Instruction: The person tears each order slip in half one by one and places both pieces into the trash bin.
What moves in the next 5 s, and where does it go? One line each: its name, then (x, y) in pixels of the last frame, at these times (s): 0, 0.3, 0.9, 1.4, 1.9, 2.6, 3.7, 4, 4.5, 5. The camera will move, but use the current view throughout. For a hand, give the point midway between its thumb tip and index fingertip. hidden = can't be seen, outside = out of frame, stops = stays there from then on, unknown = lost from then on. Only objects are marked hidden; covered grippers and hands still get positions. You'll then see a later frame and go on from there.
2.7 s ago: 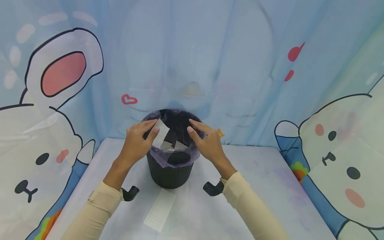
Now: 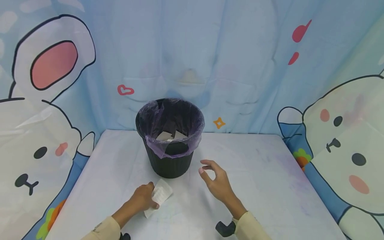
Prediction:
white lined order slip: (160, 197) (159, 197) (161, 189) (166, 189) (167, 191) (170, 189) (171, 187) stops
left hand: (168, 195) (169, 194) (173, 183) (177, 184) (180, 186) (181, 181) (181, 176) stops
right hand: (210, 164) (207, 165) (198, 170) (186, 176) (183, 180) (184, 178) (189, 174) stops

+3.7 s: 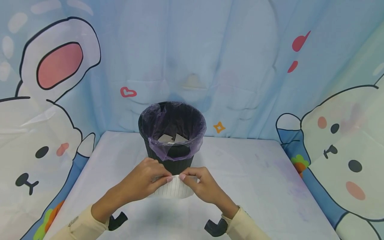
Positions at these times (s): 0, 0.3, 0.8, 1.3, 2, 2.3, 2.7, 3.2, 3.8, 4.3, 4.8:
white lined order slip: (174, 189) (176, 189) (176, 188) (176, 188) (176, 187) (176, 187) (176, 187) (177, 186) (178, 185) stops

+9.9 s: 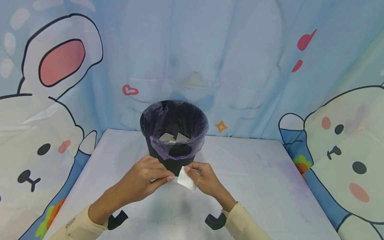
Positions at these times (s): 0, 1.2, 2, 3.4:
left hand: (184, 177) (184, 178) (180, 168) unknown
right hand: (195, 169) (196, 168) (202, 165) unknown

